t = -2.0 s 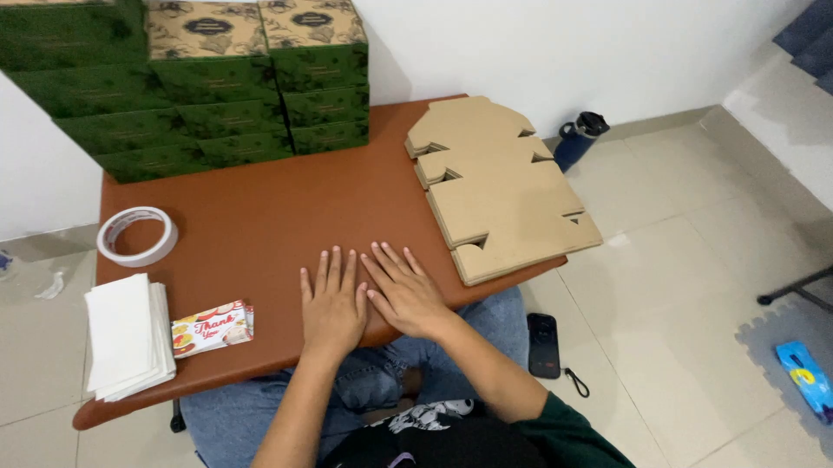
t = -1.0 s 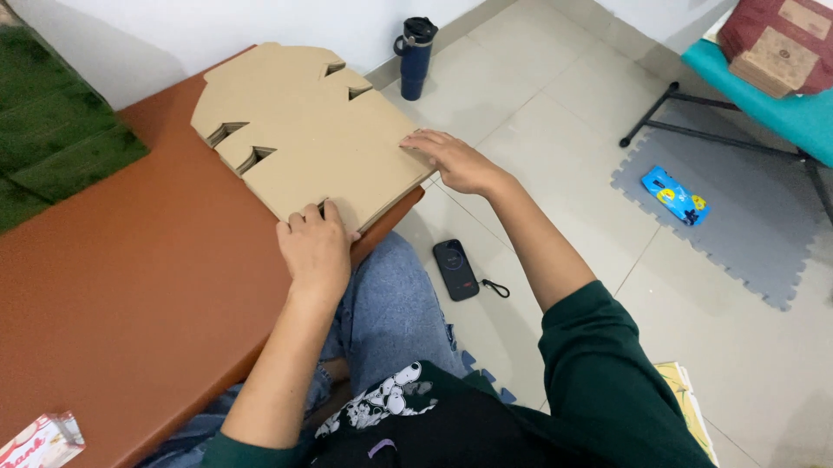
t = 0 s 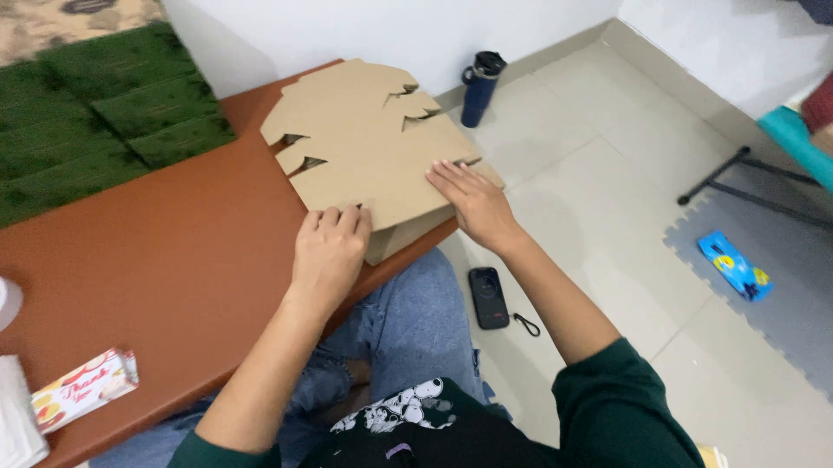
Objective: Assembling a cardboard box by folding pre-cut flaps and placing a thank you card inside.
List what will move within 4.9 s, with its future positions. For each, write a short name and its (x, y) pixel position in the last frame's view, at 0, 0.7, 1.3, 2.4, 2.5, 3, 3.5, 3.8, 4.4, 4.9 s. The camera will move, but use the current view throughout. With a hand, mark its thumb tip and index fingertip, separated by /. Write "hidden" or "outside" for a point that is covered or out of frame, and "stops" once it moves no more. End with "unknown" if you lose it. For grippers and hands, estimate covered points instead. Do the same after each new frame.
pre-cut cardboard box blank with green printed side: (364, 146) (237, 261) (221, 250) (219, 246) (219, 245) (218, 242) (225, 245) (233, 254) (228, 278) (213, 259)
left hand: (360, 225)/(363, 216) (224, 387)/(232, 354) (200, 324)/(193, 327) (299, 290)/(281, 253) (291, 287)/(273, 251) (189, 317)/(176, 268) (201, 296)/(174, 273) (218, 305)/(188, 284) (204, 410)/(199, 349) (152, 315)/(148, 307)
right hand: (449, 191)/(427, 177) (343, 303)/(302, 301) (298, 275)/(286, 267) (294, 274)/(280, 249) (292, 273)/(282, 244) (223, 345)/(207, 299) (260, 270)/(252, 238) (263, 309)/(264, 257) (335, 310)/(284, 292) (271, 250)/(270, 238)

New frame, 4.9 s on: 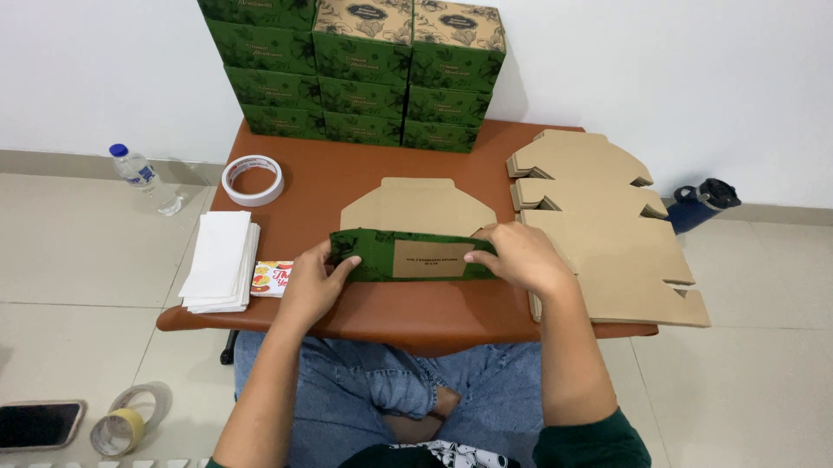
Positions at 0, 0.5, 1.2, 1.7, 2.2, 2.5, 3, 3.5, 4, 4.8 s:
pre-cut cardboard box blank with green printed side: (416, 239) (416, 232) (419, 234) (422, 232) (424, 234) (424, 231) (423, 231) (420, 243) (426, 196) (420, 237)
left hand: (360, 257)/(358, 249) (355, 249)/(342, 230) (356, 249)/(355, 224) (358, 248)/(346, 219) (427, 251)/(419, 222) (412, 229)/(394, 199) (410, 231)/(390, 202) (395, 244)/(369, 188) (375, 194)/(382, 169) (371, 229)/(357, 221)
right hand: (474, 260)/(473, 249) (458, 242)/(473, 210) (414, 246)/(428, 218) (373, 249)/(374, 218) (460, 238)/(476, 212) (465, 234)/(485, 211) (465, 236)/(485, 212) (454, 245)/(476, 203) (482, 200)/(489, 183) (469, 232)/(470, 220)

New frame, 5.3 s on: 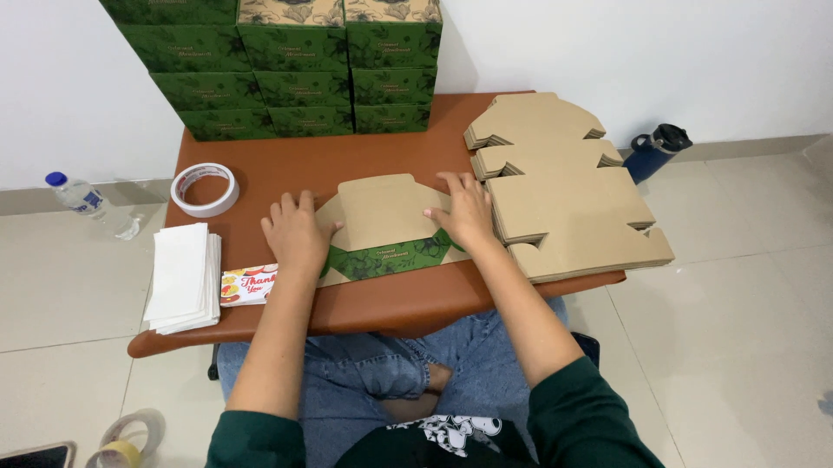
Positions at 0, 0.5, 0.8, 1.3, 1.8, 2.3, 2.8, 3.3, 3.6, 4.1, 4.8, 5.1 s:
left hand: (334, 227)/(309, 200) (319, 229)/(324, 219) (321, 231)/(322, 216) (369, 207)/(343, 175) (368, 205)/(357, 175) (366, 206)/(362, 195) (342, 224)/(328, 172) (340, 182)/(317, 164) (354, 189)/(338, 173) (379, 233)/(367, 212) (394, 218)/(376, 188) (371, 210)/(366, 185)
right hand: (430, 212)/(439, 176) (366, 232)/(370, 204) (336, 244)/(334, 211) (421, 204)/(428, 178) (416, 190)/(401, 171) (414, 195)/(399, 186) (386, 209)/(384, 187) (345, 216)/(340, 192) (377, 214)/(373, 188) (428, 213)/(453, 188) (429, 219)/(432, 169) (402, 230)/(405, 201)

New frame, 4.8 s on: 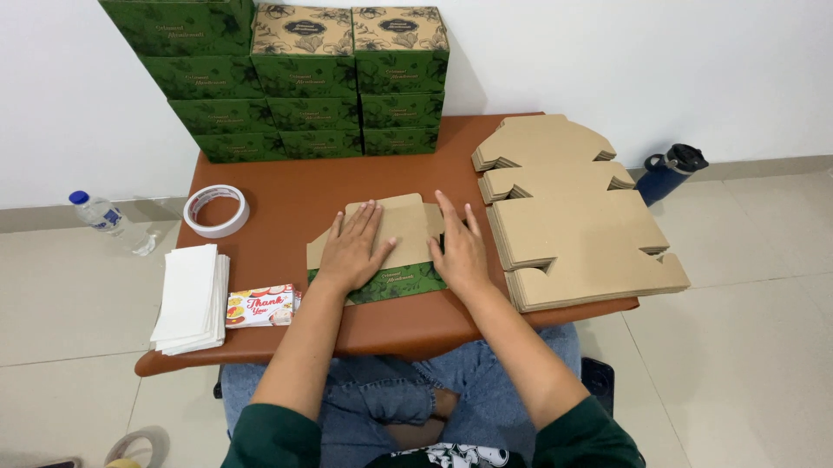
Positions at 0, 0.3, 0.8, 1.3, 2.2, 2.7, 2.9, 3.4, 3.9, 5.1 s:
pre-cut cardboard box blank with green printed side: (393, 251) (393, 251) (390, 251) (389, 253) (387, 252) (391, 253) (393, 251) (393, 251) (395, 250) (346, 243)
left hand: (398, 240)/(381, 210) (376, 232)/(372, 206) (376, 233)/(371, 206) (376, 234)/(370, 208) (345, 250)/(307, 230) (384, 256)/(362, 221) (390, 266)/(365, 235) (389, 231)/(363, 204) (378, 215)/(366, 204) (240, 232)/(227, 231)
right hand: (433, 241)/(436, 192) (406, 252)/(410, 223) (396, 240)/(410, 213) (389, 204)/(403, 180) (389, 268)/(386, 238) (390, 272)/(397, 231) (389, 276)/(403, 223) (389, 276)/(402, 227) (394, 284)/(397, 236) (411, 241)/(407, 225)

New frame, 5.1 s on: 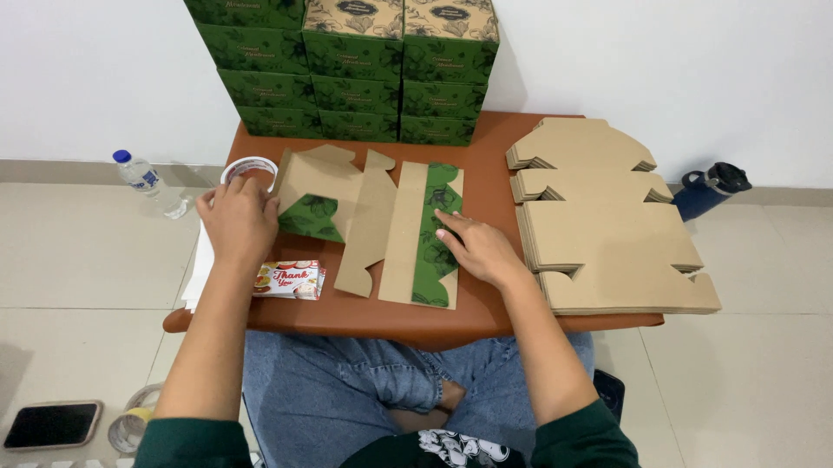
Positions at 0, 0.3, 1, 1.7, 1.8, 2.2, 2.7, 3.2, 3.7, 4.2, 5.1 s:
pre-cut cardboard box blank with green printed side: (375, 226) (368, 231) (376, 230) (378, 227) (377, 228) (375, 226) (375, 226) (376, 223) (376, 224) (378, 224) (374, 209)
left hand: (273, 205)/(261, 203) (265, 234)/(255, 234) (242, 225)/(219, 214) (449, 270)/(465, 257) (448, 268)/(465, 257) (446, 263)/(461, 244) (452, 285)/(462, 262) (449, 279)/(460, 265) (455, 288)/(460, 257) (419, 320)/(427, 247) (390, 244)/(398, 232)
right hand: (440, 231)/(437, 215) (412, 242)/(407, 232) (482, 251)/(478, 233) (484, 311)/(477, 272) (486, 305)/(480, 276) (486, 285)/(479, 267) (481, 240)/(484, 222) (480, 278)/(470, 244) (473, 284)/(464, 257) (472, 285)/(457, 274) (447, 287)/(441, 260)

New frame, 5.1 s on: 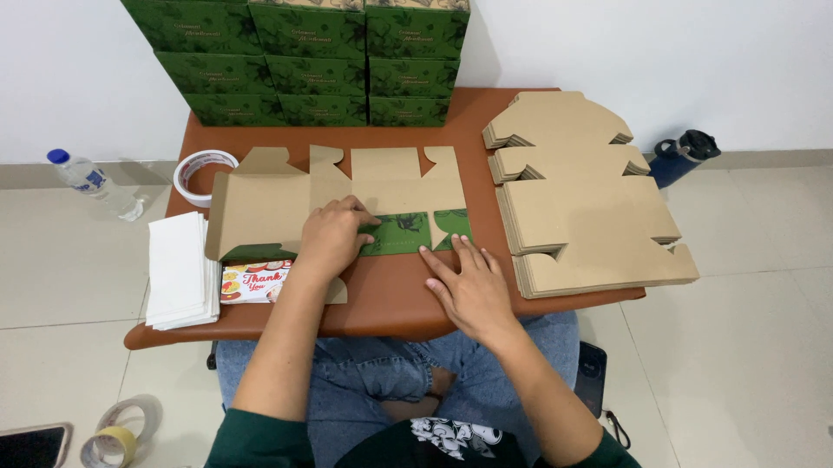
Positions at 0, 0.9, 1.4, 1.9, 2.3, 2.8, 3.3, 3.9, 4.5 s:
pre-cut cardboard box blank with green printed side: (346, 203) (342, 202) (372, 190) (370, 192) (371, 186) (371, 184) (375, 184) (380, 202) (380, 226)
left hand: (366, 238)/(373, 225) (359, 231)/(384, 218) (314, 238)/(318, 216) (322, 230)/(314, 179) (368, 305)/(339, 273) (395, 263)/(370, 232) (378, 262)/(372, 229) (278, 224)/(273, 221) (265, 174)/(264, 152)
right hand: (429, 280)/(421, 251) (388, 274)/(383, 247) (410, 255)/(400, 232) (391, 268)/(376, 251) (389, 271)/(375, 240) (388, 262)/(374, 234) (393, 258)/(383, 222) (489, 247)/(487, 247) (415, 325)/(424, 316)

